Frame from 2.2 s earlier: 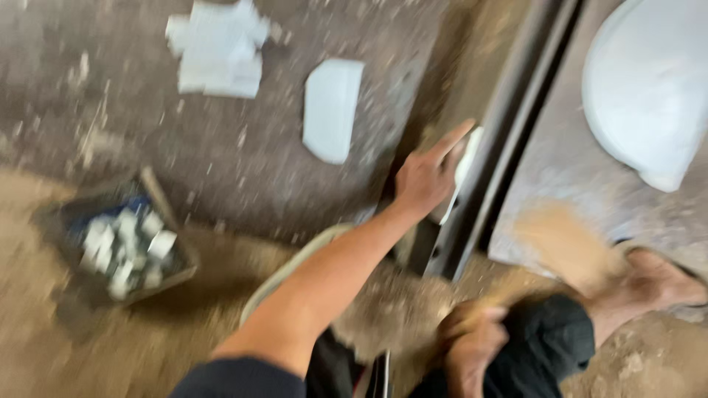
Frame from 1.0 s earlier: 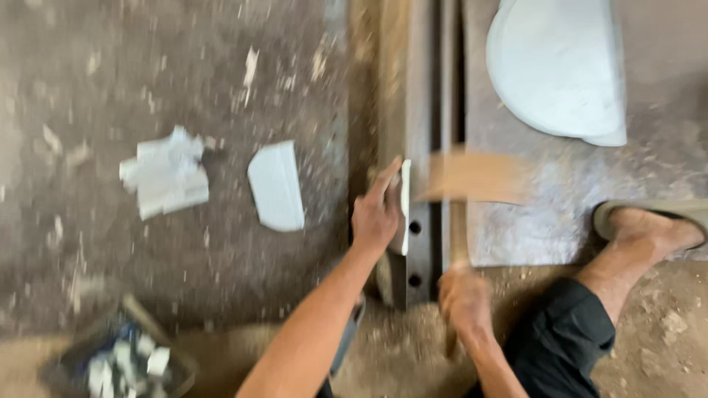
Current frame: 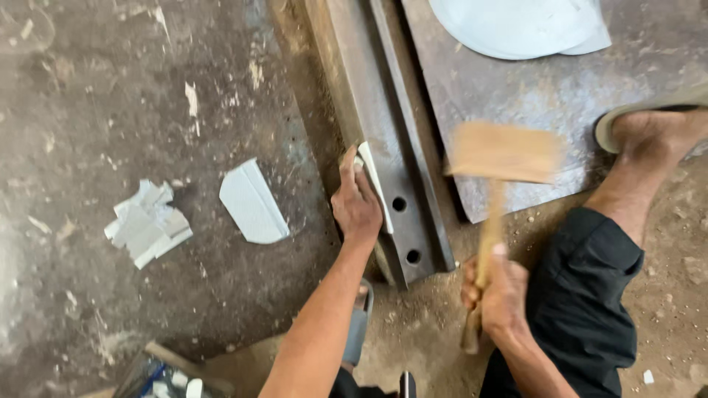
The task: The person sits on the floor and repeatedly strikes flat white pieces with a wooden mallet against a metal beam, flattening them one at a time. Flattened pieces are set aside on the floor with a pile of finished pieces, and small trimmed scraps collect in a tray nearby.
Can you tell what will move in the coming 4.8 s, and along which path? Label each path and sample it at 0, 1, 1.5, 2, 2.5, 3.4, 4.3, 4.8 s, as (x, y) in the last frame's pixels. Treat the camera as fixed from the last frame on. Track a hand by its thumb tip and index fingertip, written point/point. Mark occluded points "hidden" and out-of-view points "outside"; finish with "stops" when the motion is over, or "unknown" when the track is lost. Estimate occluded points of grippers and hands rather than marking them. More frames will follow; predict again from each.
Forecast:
wooden mallet: (501, 168) (454, 236) (451, 224) (435, 172) (500, 186) (440, 226) (454, 157) (467, 209)
flat white metal piece: (375, 188) (374, 189) (373, 204) (370, 200) (370, 199) (365, 189) (372, 197) (373, 195)
left hand: (359, 168)/(352, 144) (370, 203)/(398, 189) (356, 170)/(363, 179) (355, 171)/(360, 181) (354, 172)/(356, 185) (390, 180)/(334, 161) (353, 173)/(359, 194) (351, 171)/(361, 190)
right hand: (489, 256)/(467, 277) (472, 304)/(473, 335) (465, 300)/(464, 335) (454, 272)/(450, 293) (475, 277)/(461, 292) (460, 305)/(469, 337) (443, 265)/(436, 281) (473, 303)/(464, 322)

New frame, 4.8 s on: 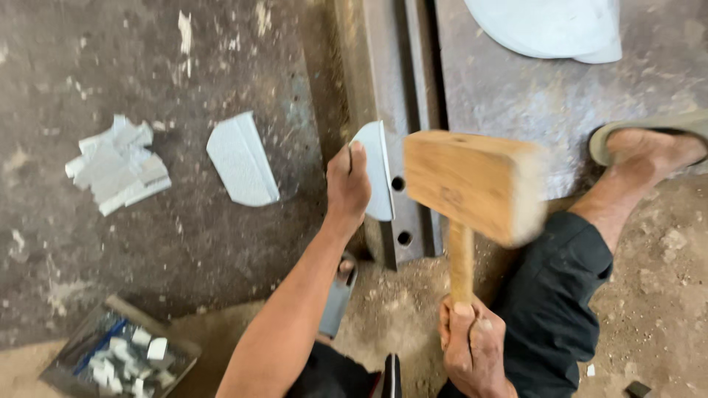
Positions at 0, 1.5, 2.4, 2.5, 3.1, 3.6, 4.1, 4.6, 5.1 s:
wooden mallet: (468, 199) (487, 196) (481, 153) (537, 161) (441, 184) (441, 183) (444, 183) (440, 186) (437, 186)
flat white metal piece: (375, 171) (377, 173) (377, 174) (377, 174) (258, 231) (192, 256) (177, 242) stops
flat white metal piece: (240, 160) (240, 160) (240, 160) (240, 160) (240, 160) (240, 160) (240, 160) (241, 161) (373, 169)
left hand: (357, 143)/(363, 165) (359, 144)/(366, 159) (361, 145)/(367, 165) (361, 144)/(363, 165) (243, 231)/(198, 212) (173, 246)/(126, 246) (240, 164)/(181, 134) (229, 155)/(223, 154) (359, 136)/(367, 149)
right hand: (460, 291)/(448, 309) (468, 301)/(450, 301) (462, 258)/(446, 286) (460, 259)/(452, 272) (442, 270)/(436, 290) (447, 265)/(441, 289) (449, 265)/(442, 289) (446, 267)/(439, 290) (447, 270)/(441, 295)

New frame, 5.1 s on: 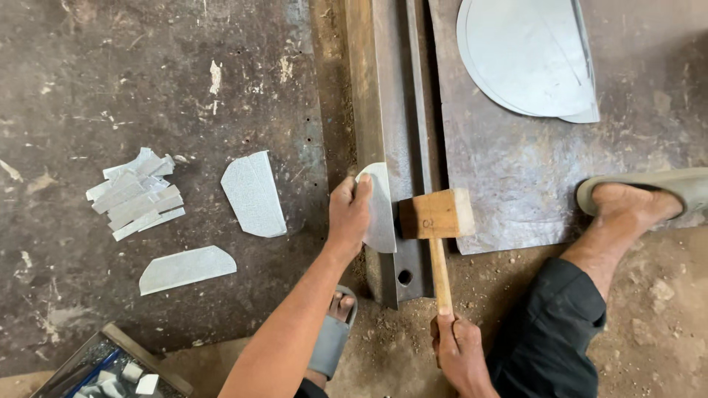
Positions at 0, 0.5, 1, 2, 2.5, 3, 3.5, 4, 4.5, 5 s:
wooden mallet: (436, 227) (616, 198) (443, 198) (551, 267) (445, 208) (608, 190) (449, 228) (525, 259) (534, 252) (484, 226)
flat white metal piece: (377, 208) (380, 207) (381, 205) (383, 205) (382, 206) (384, 207) (384, 204) (387, 203) (392, 201) (387, 205)
left hand: (366, 177)/(373, 189) (367, 177)/(371, 192) (366, 177)/(367, 181) (370, 176)/(368, 195) (369, 177)/(369, 187) (372, 176)/(367, 193) (373, 179)/(368, 186) (372, 175)/(369, 184) (376, 174)/(368, 175) (378, 176)/(377, 153)
right hand: (446, 311)/(440, 337) (461, 292)/(460, 304) (455, 302)/(447, 328) (476, 355)/(459, 361) (454, 312)/(447, 321) (493, 286)/(469, 291) (463, 326)/(453, 345) (470, 341)/(461, 361) (492, 324)/(469, 347) (486, 306)/(464, 333)

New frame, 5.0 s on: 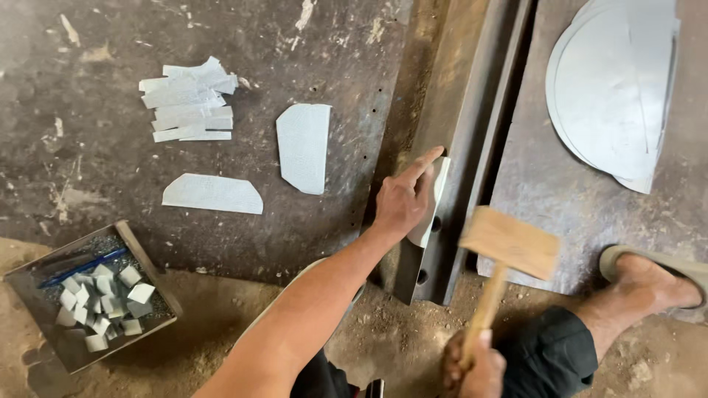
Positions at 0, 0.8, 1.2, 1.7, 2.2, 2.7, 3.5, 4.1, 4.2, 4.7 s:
wooden mallet: (506, 254) (554, 235) (505, 208) (480, 231) (562, 228) (479, 233) (613, 321) (447, 271) (445, 271) (467, 235)
flat white metal piece: (433, 201) (434, 202) (432, 202) (430, 199) (437, 201) (437, 198) (438, 198) (420, 202) (429, 203) (416, 201)
left hand: (432, 169)/(440, 147) (431, 168)/(437, 148) (431, 172)/(439, 152) (432, 174)/(430, 144) (432, 178)/(439, 152) (432, 177)/(437, 150) (427, 182)/(430, 155) (392, 207)/(432, 195) (411, 202)/(441, 198) (416, 174)/(412, 195)
right hand: (481, 330)/(450, 348) (481, 293)/(459, 311) (511, 287)/(486, 299) (480, 302)/(462, 319) (513, 286)/(488, 288) (479, 320)/(460, 334) (509, 363)/(483, 373) (427, 344)/(412, 370) (427, 345)/(413, 370) (450, 324)/(434, 340)

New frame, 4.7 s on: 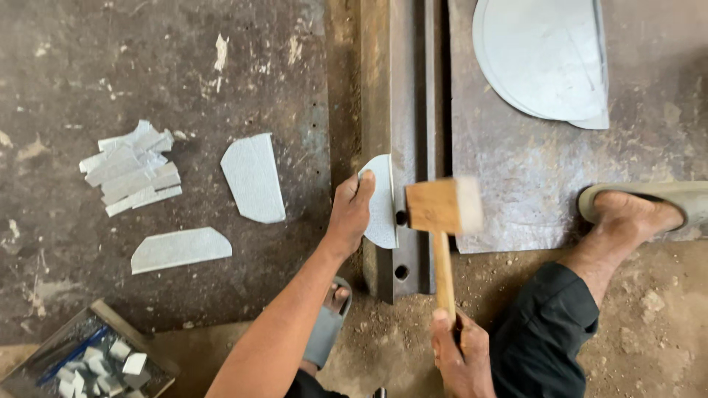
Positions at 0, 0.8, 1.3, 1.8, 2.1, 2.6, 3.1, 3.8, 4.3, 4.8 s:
wooden mallet: (439, 219) (438, 199) (438, 245) (559, 293) (518, 267) (428, 224) (563, 230) (459, 208) (437, 230) (453, 191)
left hand: (372, 176)/(375, 196) (375, 172)/(378, 189) (376, 171)/(375, 187) (377, 173)/(371, 193) (376, 172)/(373, 191) (377, 172)/(372, 192) (376, 176)/(373, 194) (383, 175)/(367, 173) (367, 175)/(374, 180) (369, 175)/(372, 185)
right hand: (445, 310)/(434, 330) (445, 310)/(434, 331) (448, 350)/(440, 352) (471, 370)/(453, 370) (468, 365)/(449, 364) (445, 336)/(438, 346) (470, 314)/(451, 321) (445, 311)/(435, 330) (435, 315)/(434, 350) (441, 288)/(443, 316)

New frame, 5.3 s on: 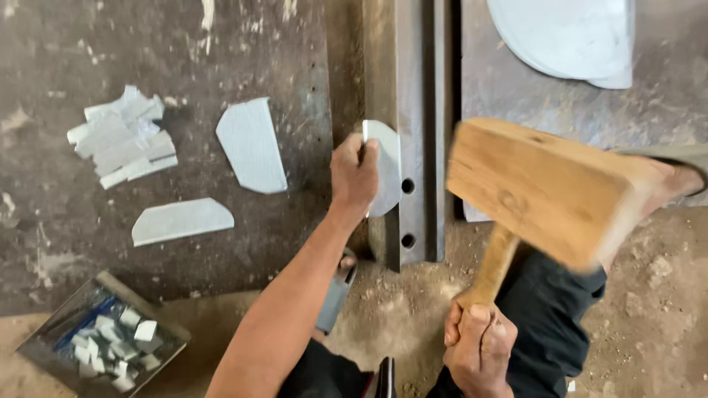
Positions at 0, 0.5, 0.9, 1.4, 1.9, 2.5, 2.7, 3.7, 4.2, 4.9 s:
wooden mallet: (537, 205) (467, 211) (449, 224) (453, 223) (447, 225) (558, 162) (598, 160) (522, 238) (527, 244) (614, 222)
flat white metal piece: (383, 168) (380, 168) (191, 217) (184, 240) stops
flat white metal piece: (251, 147) (251, 147) (251, 147) (251, 147) (332, 156) (385, 173) stops
left hand: (374, 141)/(371, 151) (369, 140)/(370, 151) (173, 238)/(142, 223) (259, 155)/(198, 128) (316, 159)/(317, 152) (374, 139)/(372, 165) (374, 140)/(374, 161) (374, 138)/(370, 158) stops
right hand: (468, 292)/(453, 306) (464, 310)/(452, 328) (444, 307)/(439, 328) (449, 296)/(443, 316) (447, 301)/(440, 327) (472, 268)/(456, 284) (465, 255)/(459, 259) (472, 319)/(458, 317) (466, 334)/(450, 330) (482, 297)/(467, 305)

